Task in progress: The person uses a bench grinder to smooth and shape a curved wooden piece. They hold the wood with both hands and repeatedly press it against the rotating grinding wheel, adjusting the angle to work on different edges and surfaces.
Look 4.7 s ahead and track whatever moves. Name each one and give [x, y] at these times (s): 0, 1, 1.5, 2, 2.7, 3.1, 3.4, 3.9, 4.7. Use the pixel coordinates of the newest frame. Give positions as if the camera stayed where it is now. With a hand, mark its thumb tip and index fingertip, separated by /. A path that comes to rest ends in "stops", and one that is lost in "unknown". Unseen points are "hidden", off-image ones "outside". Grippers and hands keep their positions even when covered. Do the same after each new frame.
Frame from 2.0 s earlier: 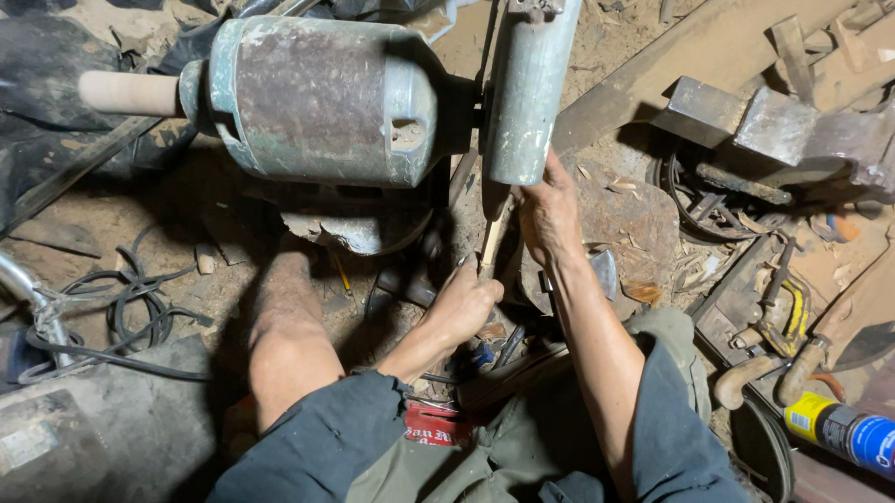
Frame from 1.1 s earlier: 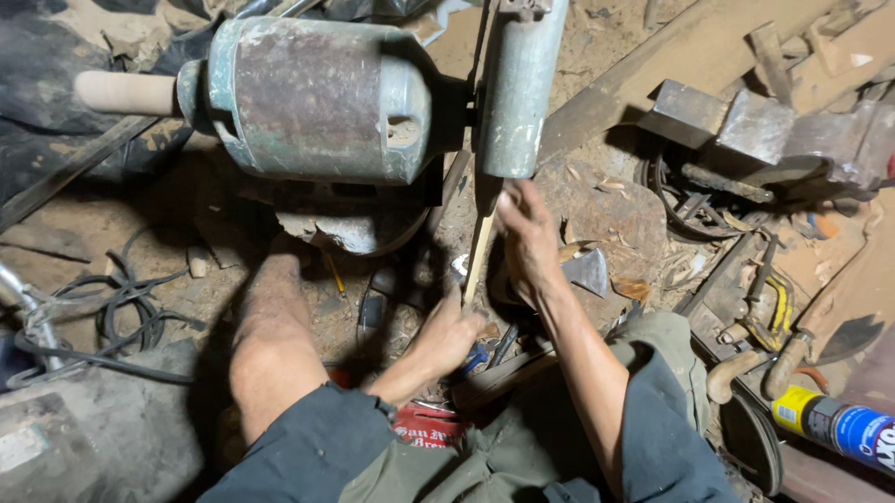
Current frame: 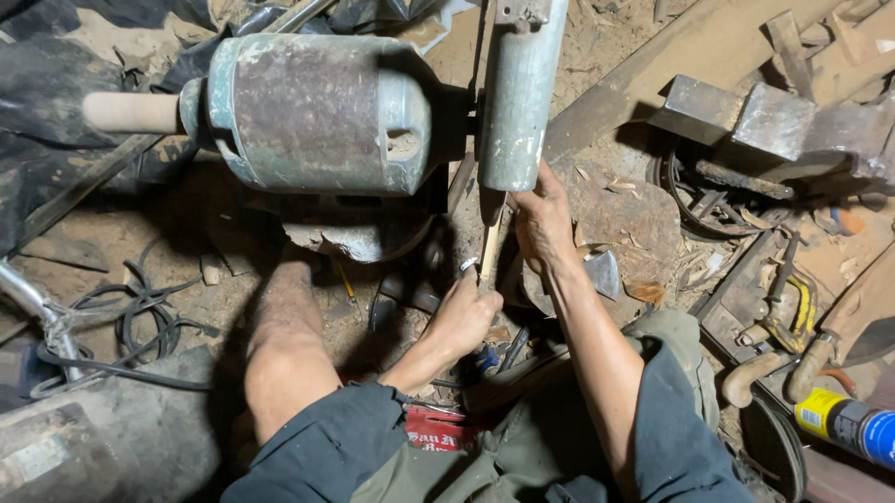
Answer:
curved wooden sheath piece: [496, 226] [546, 170] [497, 237] [498, 230] [488, 226] [492, 226] [495, 219] [493, 227] [554, 134]
left hand: [492, 303]/[468, 270] [493, 312]/[473, 282] [505, 272]/[506, 243] [502, 291]/[499, 273] [487, 323]/[486, 323] [484, 341]/[482, 332] [474, 356]/[471, 329] [484, 345]/[477, 316] [501, 274]/[501, 287]
right hand: [507, 191]/[514, 151] [550, 203]/[545, 151] [529, 152]/[528, 119] [510, 176]/[514, 144] [497, 206]/[501, 176] [497, 231]/[507, 190] [495, 244]/[503, 199] [504, 201]/[504, 171] [541, 150]/[562, 118]

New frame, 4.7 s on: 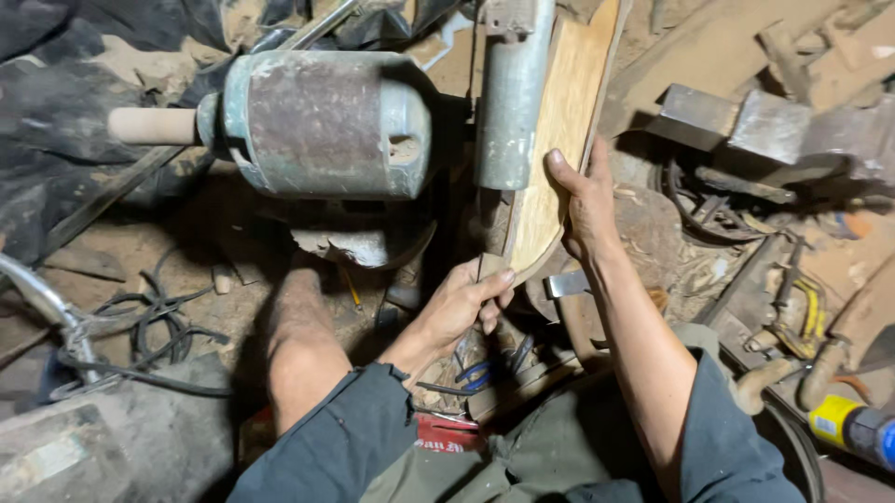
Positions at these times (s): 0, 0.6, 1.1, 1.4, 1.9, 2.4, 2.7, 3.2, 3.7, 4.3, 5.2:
curved wooden sheath piece: [562, 133] [556, 125] [558, 128] [556, 129] [559, 132] [568, 120] [571, 122] [530, 210] [565, 127] [563, 135] [564, 111]
left hand: [512, 271]/[512, 284] [508, 241]/[507, 256] [508, 239]/[507, 256] [505, 241]/[504, 256] [504, 248]/[502, 262] [513, 239]/[509, 255] [514, 238]/[509, 253] [514, 234]/[512, 249] [512, 236]/[511, 249] [509, 248]/[509, 262] [511, 232]/[512, 245]
right hand: [550, 149]/[571, 118] [536, 131]/[559, 90] [538, 131]/[565, 94] [536, 132]/[561, 97] [539, 144]/[559, 113] [548, 130]/[563, 97] [545, 127]/[563, 90] [544, 129]/[570, 95] [543, 132]/[564, 97] [542, 144]/[562, 115] [544, 110]/[569, 84]

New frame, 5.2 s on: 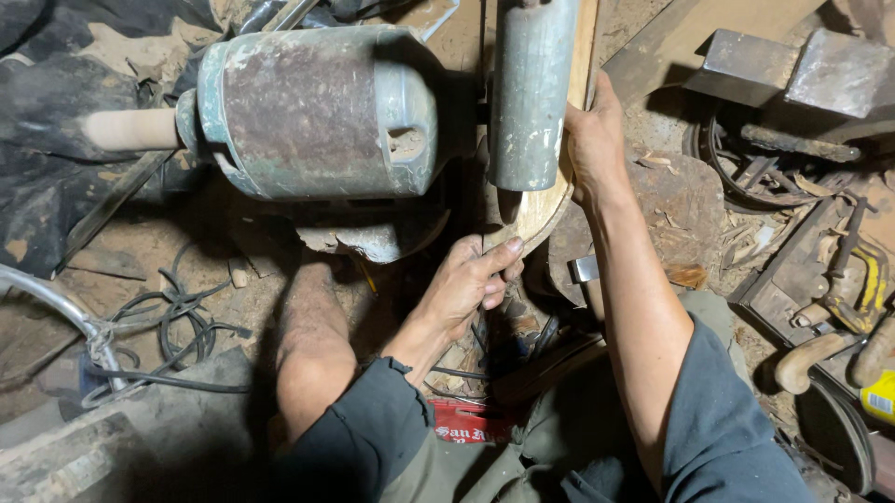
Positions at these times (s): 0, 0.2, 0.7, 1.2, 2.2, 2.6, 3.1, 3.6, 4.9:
curved wooden sheath piece: [576, 98] [578, 95] [577, 97] [579, 99] [545, 203] [542, 203] [581, 102] [569, 96] [538, 211]
left hand: [518, 241]/[520, 253] [517, 240]/[523, 250] [515, 242]/[522, 253] [516, 239]/[516, 254] [521, 244]/[515, 256] [519, 240]/[517, 258] [521, 242]/[519, 259] [517, 247]/[521, 259] [513, 266]/[516, 278]
right hand: [553, 96]/[583, 60] [551, 97]/[577, 58] [555, 101]/[575, 63] [557, 102]/[573, 66] [557, 101]/[570, 57] [559, 103]/[581, 58] [558, 105]/[573, 68] [542, 108]/[563, 73] [548, 132]/[567, 93]

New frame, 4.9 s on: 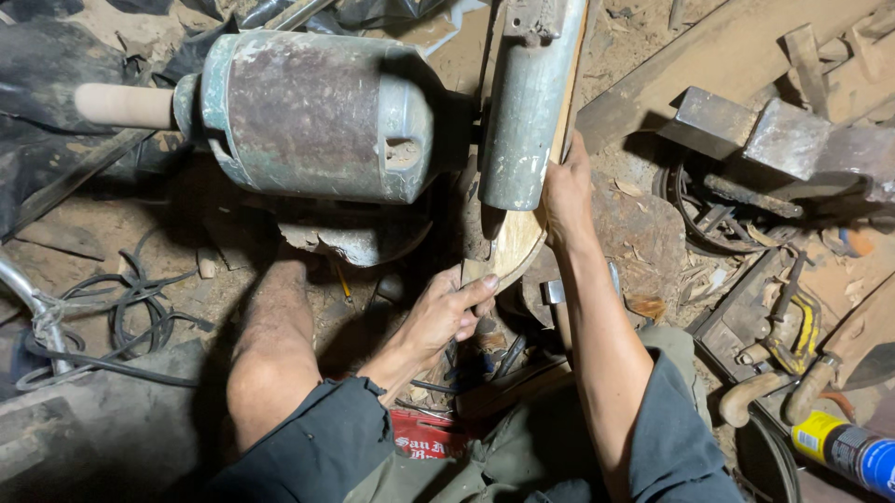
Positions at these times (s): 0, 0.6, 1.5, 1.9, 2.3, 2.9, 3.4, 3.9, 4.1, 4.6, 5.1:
curved wooden sheath piece: [520, 228] [546, 179] [522, 224] [525, 224] [520, 228] [520, 218] [528, 215] [548, 156] [543, 171] [541, 172] [556, 125]
left hand: [493, 277]/[495, 290] [491, 314]/[490, 325] [495, 279]/[497, 288] [501, 261]/[505, 274] [495, 273]/[492, 286] [490, 298]/[487, 309] [503, 259]/[499, 272] [491, 292]/[494, 301] [488, 308]/[487, 316] [492, 311]/[485, 322] [497, 249]/[506, 260]
right hand: [535, 155]/[555, 121] [524, 187]/[543, 151] [535, 148]/[544, 120] [533, 130]/[546, 104] [534, 146]/[550, 119] [529, 169]/[543, 140] [535, 131]/[553, 97] [528, 162]/[548, 133] [518, 178]/[545, 148] [524, 183]/[539, 149] [535, 113]/[561, 84]

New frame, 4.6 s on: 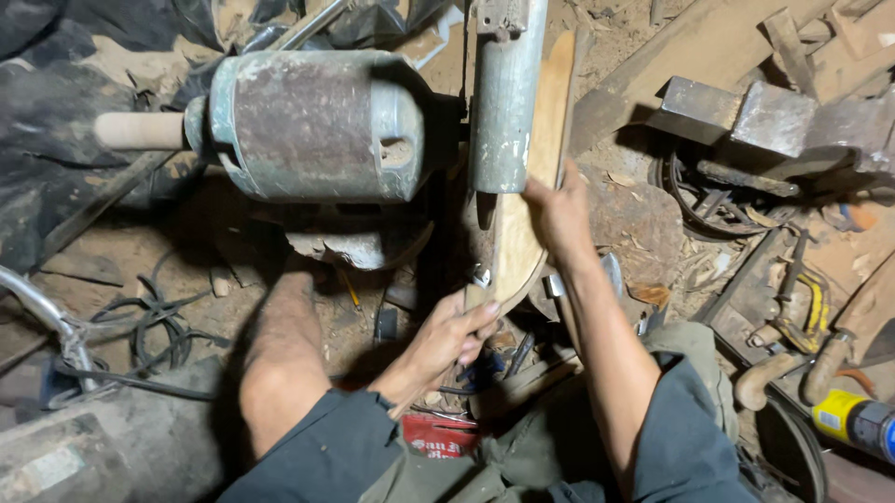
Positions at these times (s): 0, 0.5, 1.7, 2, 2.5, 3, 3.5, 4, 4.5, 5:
curved wooden sheath piece: [538, 168] [551, 122] [544, 219] [527, 253] [524, 274] [525, 252] [529, 212] [545, 164] [554, 132] [555, 118]
left hand: [497, 303]/[491, 315] [499, 243]/[508, 254] [513, 361]/[510, 366] [514, 381]/[522, 383] [514, 416]/[522, 417] [514, 387]/[524, 388] [517, 343]/[526, 346] [514, 299]/[525, 290] [518, 259]/[526, 253] [518, 237]/[532, 241]
right hand: [523, 179]/[536, 147] [531, 113]/[555, 84] [534, 200]/[551, 165] [518, 234]/[530, 199] [512, 272]/[532, 232] [514, 244]/[526, 211] [519, 197]/[532, 161] [528, 149]/[541, 119] [535, 97]/[548, 72] [539, 81]/[550, 58]

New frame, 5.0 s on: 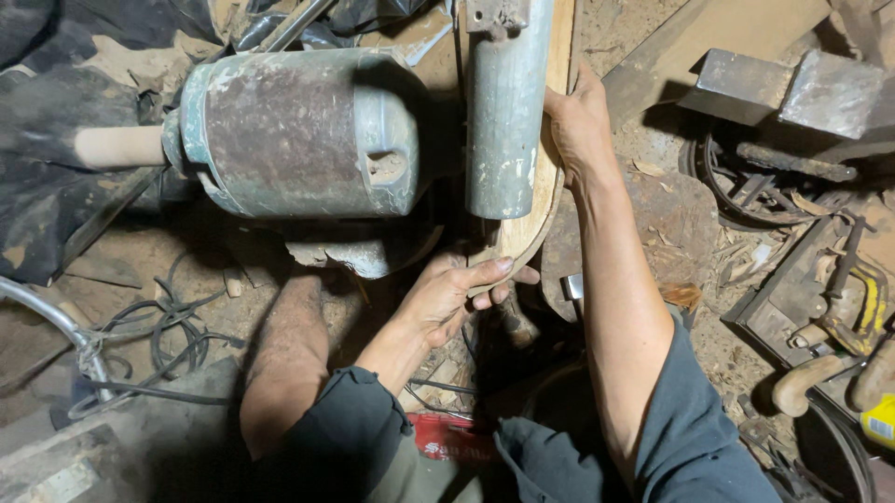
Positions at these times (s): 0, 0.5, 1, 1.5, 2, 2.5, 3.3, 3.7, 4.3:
curved wooden sheath piece: [548, 126] [549, 125] [545, 143] [536, 198] [528, 239] [530, 272] [526, 287] [525, 264] [582, 209]
left hand: [508, 263]/[528, 263] [506, 260]/[524, 268] [504, 293]/[513, 290] [506, 345]/[517, 342] [510, 390]/[519, 385] [516, 430]/[527, 424] [514, 445]/[526, 433] [509, 422]/[522, 406] [508, 364]/[507, 351]
right hand: [532, 83]/[545, 53] [533, 85]/[550, 52] [523, 111]/[541, 76] [516, 178]/[532, 143] [514, 226]/[531, 187] [517, 267]/[538, 221] [512, 290]/[530, 242] [508, 255]/[526, 213] [599, 196]/[582, 191]

